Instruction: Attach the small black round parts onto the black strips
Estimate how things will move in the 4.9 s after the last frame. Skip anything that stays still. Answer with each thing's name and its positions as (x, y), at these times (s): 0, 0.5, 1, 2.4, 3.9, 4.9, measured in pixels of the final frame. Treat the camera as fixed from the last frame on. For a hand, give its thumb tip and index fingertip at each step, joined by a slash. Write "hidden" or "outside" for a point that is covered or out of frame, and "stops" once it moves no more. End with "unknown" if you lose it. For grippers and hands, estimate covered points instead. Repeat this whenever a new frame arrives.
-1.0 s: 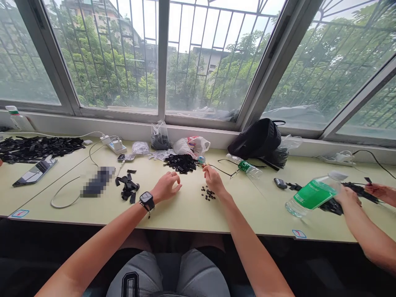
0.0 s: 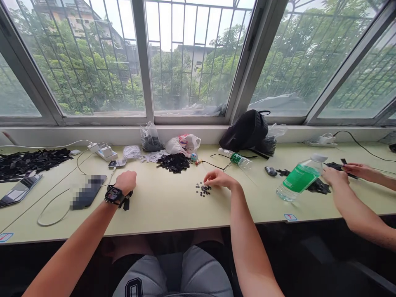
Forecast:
black strip: hidden (147, 178) (162, 176) (176, 177) (176, 186) (176, 188)
left hand: (131, 183)/(133, 183) (149, 172)/(146, 175) (166, 169)/(162, 174) (175, 179)/(175, 182) (173, 185)/(170, 188) (176, 193)/(181, 186)
right hand: (205, 185)/(205, 184) (203, 190)/(203, 190) (200, 185)/(202, 186) (176, 181)/(177, 180) (179, 185)/(179, 184) (200, 165)/(201, 177)

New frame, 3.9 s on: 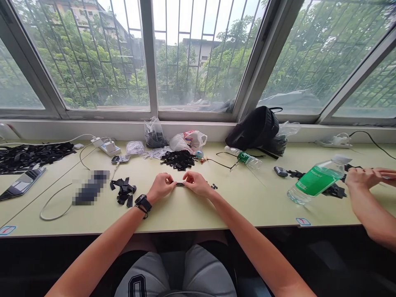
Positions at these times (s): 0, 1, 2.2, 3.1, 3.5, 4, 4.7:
left hand: (177, 183)/(174, 186) (180, 191)/(185, 184) (182, 191)/(183, 182) (183, 192)/(184, 184) (183, 192)/(183, 184) (183, 193)/(184, 183) (179, 185)/(178, 187)
right hand: (184, 183)/(184, 182) (206, 163)/(207, 176) (205, 189)/(206, 188) (183, 184)/(180, 185) (183, 185)/(179, 180) stops

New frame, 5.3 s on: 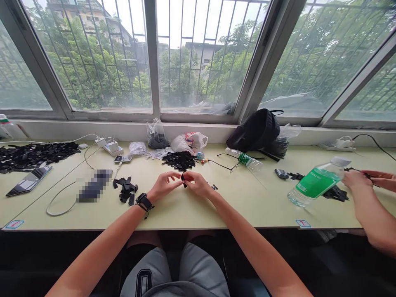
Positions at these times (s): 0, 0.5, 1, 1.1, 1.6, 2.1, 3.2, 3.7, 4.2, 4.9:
small bunch of black strips: (127, 190) (127, 190) (127, 190) (127, 190) (127, 190) (127, 190) (129, 191) (140, 187) (153, 180) (147, 181)
left hand: (184, 182)/(183, 178) (182, 182)/(181, 184) (178, 181)/(177, 185) (178, 183)/(176, 187) (177, 182)/(174, 186) (178, 183)/(175, 186) (134, 182)/(129, 180) (150, 188)/(150, 181) (159, 178)/(160, 173) (142, 167)/(142, 169)
right hand: (184, 182)/(184, 181) (182, 184)/(182, 177) (183, 181)/(184, 180) (184, 182)/(185, 181) (180, 189)/(178, 187) (183, 175)/(183, 175) (206, 172)/(207, 174) stops

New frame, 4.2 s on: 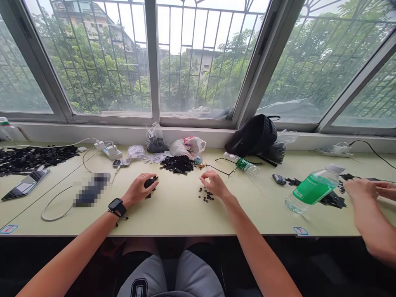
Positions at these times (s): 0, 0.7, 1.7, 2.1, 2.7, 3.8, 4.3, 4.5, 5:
black strip: hidden hidden (172, 187) (171, 182) (171, 186) (179, 185) (180, 190) stops
left hand: (156, 182)/(158, 177) (140, 171)/(140, 173) (173, 183)/(175, 182) (172, 182)/(173, 181) (174, 184)/(172, 178) (180, 186)/(180, 189) (178, 189)/(179, 187) (178, 190)/(179, 188) (176, 194)/(181, 191)
right hand: (202, 179)/(202, 182) (202, 178)/(202, 181) (210, 192)/(210, 193) (208, 188)/(210, 189) (182, 192)/(181, 193) (180, 185)/(181, 185) (183, 190)/(182, 186) (184, 191)/(182, 187) (184, 188)/(185, 185)

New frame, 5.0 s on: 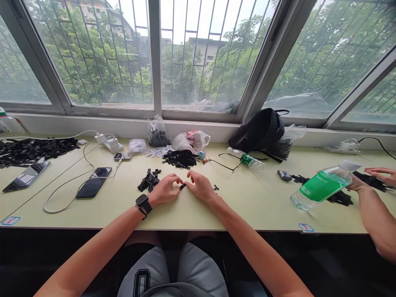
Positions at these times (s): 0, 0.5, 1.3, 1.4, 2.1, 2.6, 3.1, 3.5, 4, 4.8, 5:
left hand: (179, 189)/(184, 185) (184, 191)/(187, 187) (185, 193)/(191, 190) (184, 193)/(190, 188) (184, 193)/(186, 183) stops
right hand: (187, 183)/(188, 180) (191, 177)/(192, 178) (190, 176)/(193, 179) (189, 178)/(191, 181) (198, 175)/(200, 177) (205, 187)/(204, 187) (202, 182)/(203, 182) (194, 179)/(193, 173) (192, 179)/(191, 177) (191, 179)/(190, 174) (190, 180)/(188, 175)

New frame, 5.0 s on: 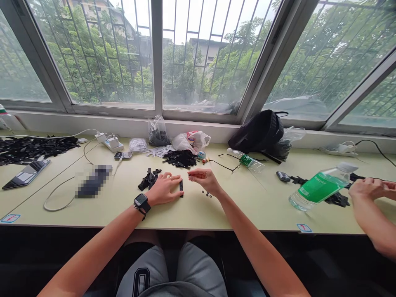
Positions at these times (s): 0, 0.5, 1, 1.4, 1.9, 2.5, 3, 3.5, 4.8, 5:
black strip: (181, 187) (181, 188) (182, 189) (181, 189) (181, 189) (181, 189) (181, 188) (182, 189) (184, 180) (184, 181)
left hand: (183, 193)/(185, 181) (183, 193)/(187, 180) (183, 194)/(186, 181) (183, 194)/(186, 182) (183, 193)/(187, 183) (182, 193)/(185, 182) (182, 193)/(185, 181) (183, 193)/(186, 182) (182, 183)/(181, 186) (182, 183)/(181, 185)
right hand: (190, 180)/(188, 175) (184, 184)/(182, 182) (183, 186)/(181, 185) (182, 187)/(180, 186) (183, 186)/(181, 187) (186, 189)/(183, 192) (185, 190)/(185, 193) (188, 188)/(183, 191) (183, 183)/(181, 179) (184, 182)/(182, 181)

